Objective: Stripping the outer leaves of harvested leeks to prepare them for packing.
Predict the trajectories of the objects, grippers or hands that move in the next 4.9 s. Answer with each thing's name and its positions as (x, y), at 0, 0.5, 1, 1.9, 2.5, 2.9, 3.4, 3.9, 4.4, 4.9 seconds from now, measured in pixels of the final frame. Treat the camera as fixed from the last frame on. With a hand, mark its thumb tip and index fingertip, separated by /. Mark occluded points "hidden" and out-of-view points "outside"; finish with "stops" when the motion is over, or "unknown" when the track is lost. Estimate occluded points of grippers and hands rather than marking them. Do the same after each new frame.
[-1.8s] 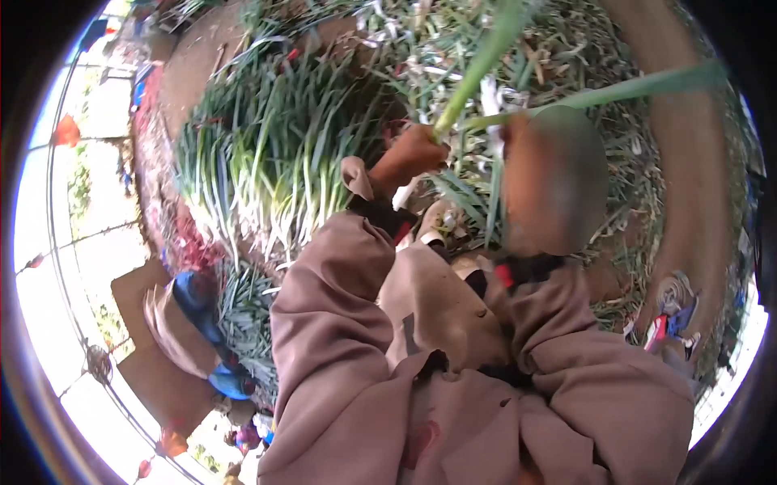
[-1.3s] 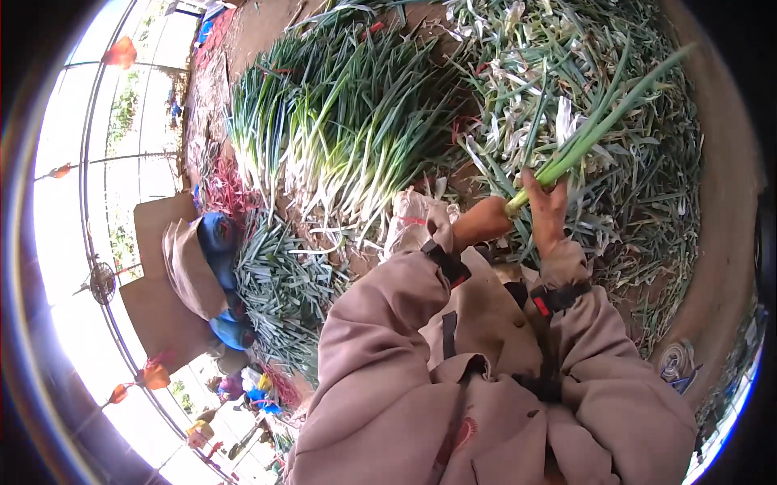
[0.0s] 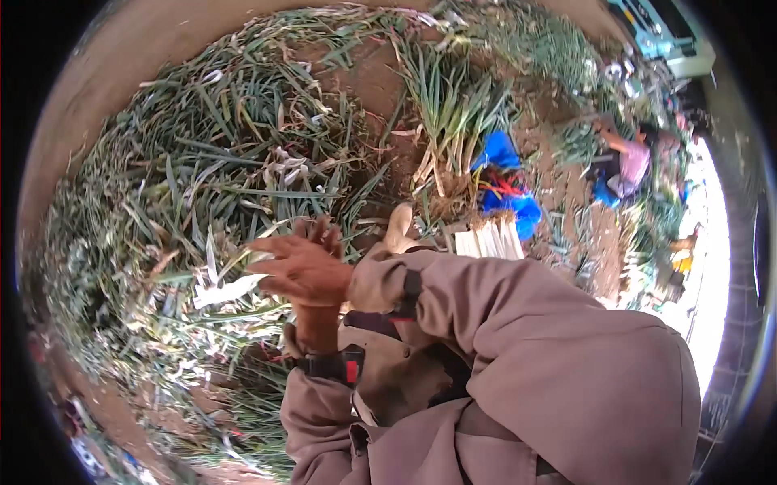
thin curved leek: hidden hidden (441, 100) (441, 100) (441, 100) (441, 100) (435, 108) (452, 46) (454, 3) outside
leek with muddy stalk: hidden hidden hidden (454, 113) (469, 104) (469, 108) (466, 117) hidden hidden hidden
left hand: (296, 261)/(318, 242) (486, 81)/(495, 84) (465, 13)/(472, 21) (412, 97)/(413, 102) (406, 102)/(406, 105) (407, 109)/(407, 113) (401, 104)/(402, 109) (423, 56)/(426, 64) outside outside
right hand: (257, 288)/(244, 268) (484, 83)/(474, 76) (479, 67)/(476, 74) (437, 115)/(443, 116) (470, 95)/(468, 100) (470, 102)/(472, 106) (427, 107)/(427, 115) (456, 61)/(456, 69) (459, 27)/(464, 27) outside

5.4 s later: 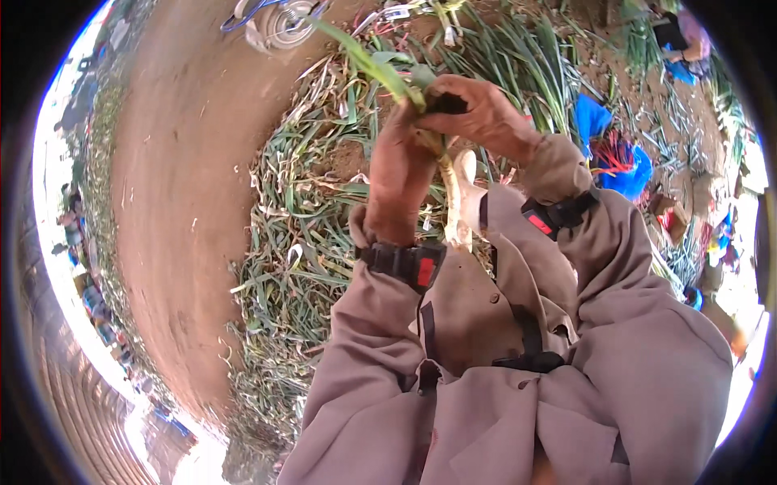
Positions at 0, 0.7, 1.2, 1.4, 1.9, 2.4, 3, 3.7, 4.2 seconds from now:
thin curved leek: (425, 127) (357, 11) outside outside outside (240, 3) outside stops
left hand: (402, 100)/(427, 86) outside outside outside outside outside outside outside outside
right hand: (421, 127)/(416, 102) outside outside outside (486, 62)/(490, 65) outside outside outside outside

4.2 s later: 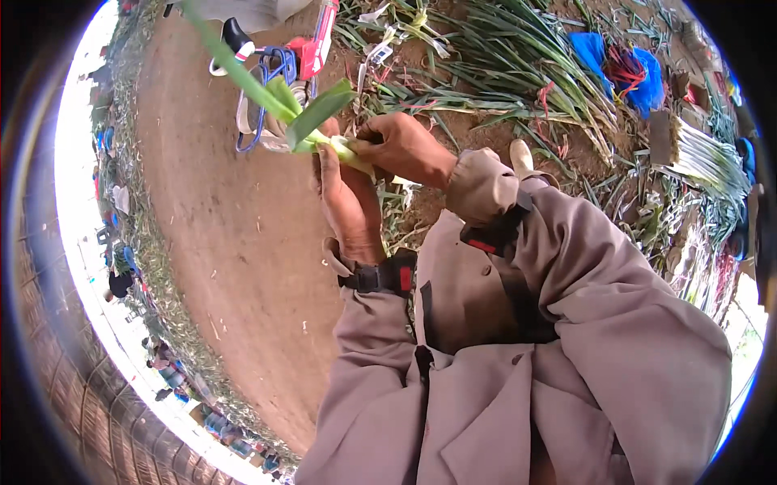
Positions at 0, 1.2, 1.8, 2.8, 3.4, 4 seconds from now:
thin curved leek: (340, 152) (282, 173) (290, 199) (277, 202) (375, 125) (402, 132)
left hand: (318, 151)/(325, 121) (243, 171)/(253, 143) (216, 205)/(228, 204) (243, 207)/(241, 208) (337, 119)/(339, 115) (353, 161)/(357, 162)
right hand: (350, 147)/(359, 158) (312, 191)/(308, 171) (455, 201)/(455, 192) (537, 181)/(527, 174) (387, 127)/(381, 114) (452, 80)/(453, 86)

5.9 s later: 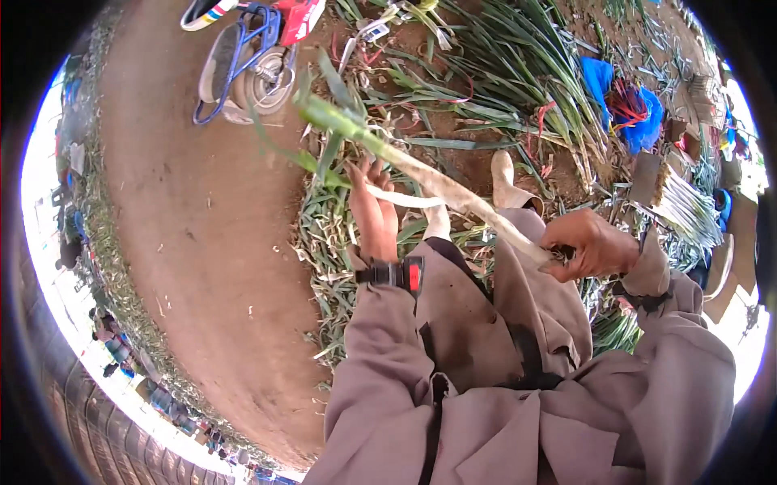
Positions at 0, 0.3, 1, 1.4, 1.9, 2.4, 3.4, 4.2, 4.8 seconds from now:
thin curved leek: (364, 190) (364, 189) (282, 255) (220, 353) (203, 371) (187, 388) (202, 357) (195, 328) (201, 306)
thick leek with short leaves: (419, 173) (384, 184) (298, 226) (232, 337) (221, 355) (182, 341) (234, 351) (244, 346) (233, 284)
left hand: (352, 169)/(368, 158) (291, 183)/(307, 154) (237, 231)/(230, 215) (181, 346)/(179, 316) (189, 347)/(187, 335) (147, 379)/(147, 366) (174, 343)/(172, 309) (173, 316)/(176, 302) (168, 322)/(170, 311)
right hand: (552, 269)/(550, 252) (554, 252)/(556, 237) (464, 238)/(447, 208) (229, 332)/(206, 313) (198, 362)/(199, 346) (432, 169)/(414, 148) (212, 377)/(186, 341) (294, 390)/(278, 376) (444, 153)/(448, 145)

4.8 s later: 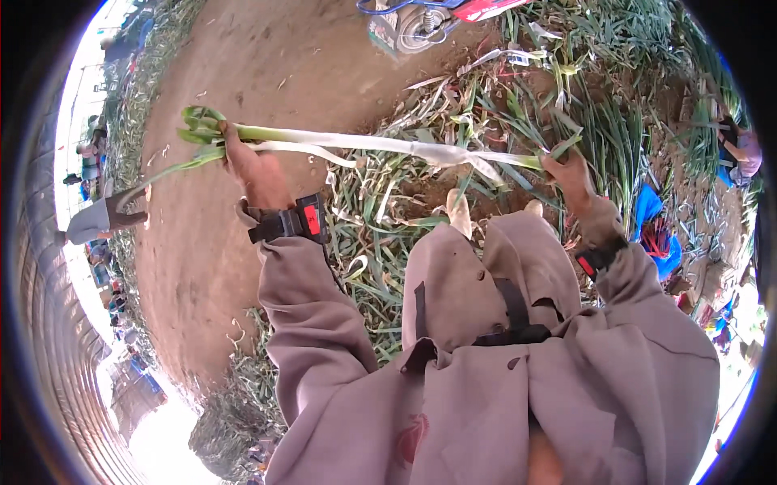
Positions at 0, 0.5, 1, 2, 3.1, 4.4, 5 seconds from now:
thin curved leek: (255, 147) (226, 168) (224, 166) (298, 155) (328, 126) (386, 70) (700, 152)
thick leek with short leaves: (322, 139) (272, 157) (282, 171) (314, 138) (337, 101) (410, 74) (696, 151)
left hand: (209, 136)/(217, 130) (186, 154)/(183, 149) (239, 158)/(233, 154) (319, 140)/(327, 123) (345, 122)/(340, 110) (377, 42)/(382, 46) (720, 131)/(702, 108)
right hand: (538, 158)/(542, 155) (398, 164)/(390, 128) (357, 208)/(363, 202) (288, 73)/(292, 81) (336, 94)/(345, 86) (614, 163)/(614, 163) (676, 204)/(676, 189)

